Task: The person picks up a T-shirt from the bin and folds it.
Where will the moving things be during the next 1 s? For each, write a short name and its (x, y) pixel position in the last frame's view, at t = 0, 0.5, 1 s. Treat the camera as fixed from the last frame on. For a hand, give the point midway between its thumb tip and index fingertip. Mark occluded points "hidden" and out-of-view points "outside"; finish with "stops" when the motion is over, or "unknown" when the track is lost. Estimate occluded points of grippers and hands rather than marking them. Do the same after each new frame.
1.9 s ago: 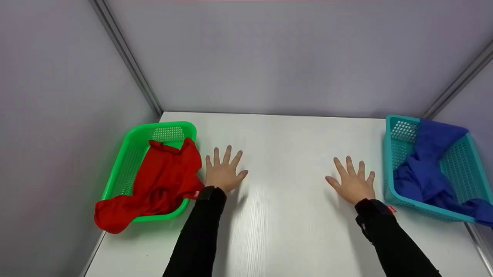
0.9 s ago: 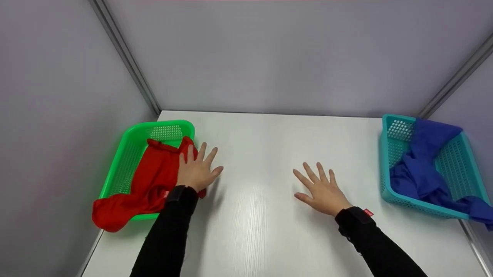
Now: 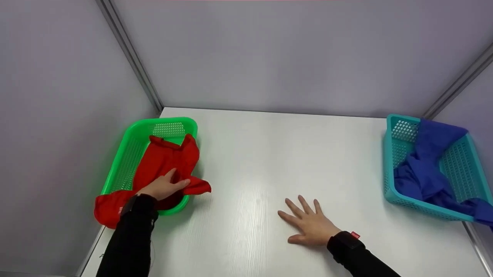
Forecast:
red T-shirt: (163, 166) (158, 168) (166, 143)
left hand: (182, 176) (170, 189) (136, 126)

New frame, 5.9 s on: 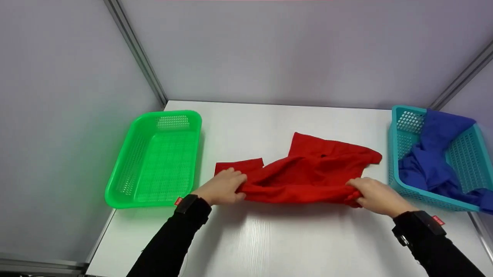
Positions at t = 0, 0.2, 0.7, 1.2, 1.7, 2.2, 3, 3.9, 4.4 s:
red T-shirt: hidden (300, 184) (298, 186) (289, 181) (291, 177) (291, 175) (273, 176) (282, 179) (287, 176)

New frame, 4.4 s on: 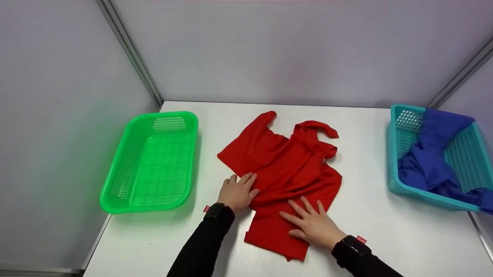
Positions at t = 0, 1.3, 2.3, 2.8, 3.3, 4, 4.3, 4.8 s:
red T-shirt: (285, 177) (299, 163) (289, 164) (290, 173) (295, 171) (291, 167) stops
left hand: (255, 183) (233, 185) (233, 194) (240, 197) (240, 190) (219, 179) (213, 190) (208, 193)

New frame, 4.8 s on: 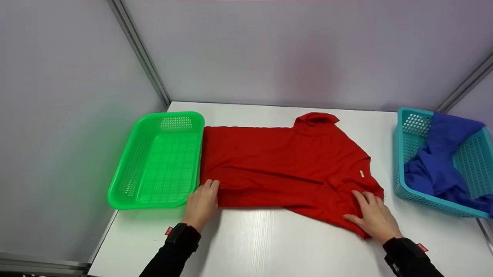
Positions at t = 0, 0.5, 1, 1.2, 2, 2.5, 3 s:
left hand: (212, 192) (208, 193) (211, 189) (212, 188) (213, 177) (214, 171) unknown
right hand: (351, 202) (364, 210) (383, 191) (370, 195) (411, 161) (391, 151) unknown

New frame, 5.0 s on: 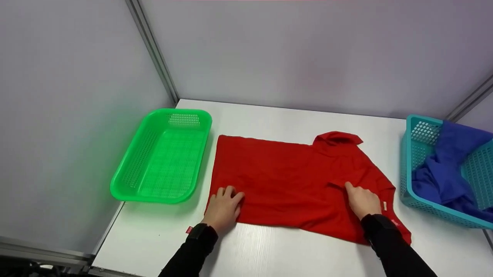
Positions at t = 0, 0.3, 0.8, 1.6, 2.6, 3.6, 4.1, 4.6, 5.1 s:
red T-shirt: (302, 183) (302, 184) (305, 189) (303, 199) (303, 201) (305, 199) (304, 197) (306, 195) (305, 206)
left hand: (241, 201) (241, 199) (236, 183) (233, 184) (230, 169) (229, 165) (231, 155) (223, 153) (217, 165)
right hand: (350, 190) (345, 179) (352, 186) (353, 188) (334, 178) (350, 159) (364, 141) (363, 134) (335, 185)

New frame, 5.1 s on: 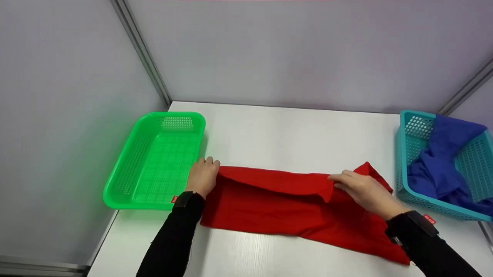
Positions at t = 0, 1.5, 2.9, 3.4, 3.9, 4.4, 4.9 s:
red T-shirt: (302, 206) (305, 206) (304, 206) (299, 194) (288, 186) (304, 183) (307, 178)
left hand: (212, 168) (219, 187) (218, 190) (224, 193) (247, 195) (282, 211) (285, 208)
right hand: (331, 184) (379, 237) (350, 220) (333, 196) (306, 183) (321, 164) (302, 191)

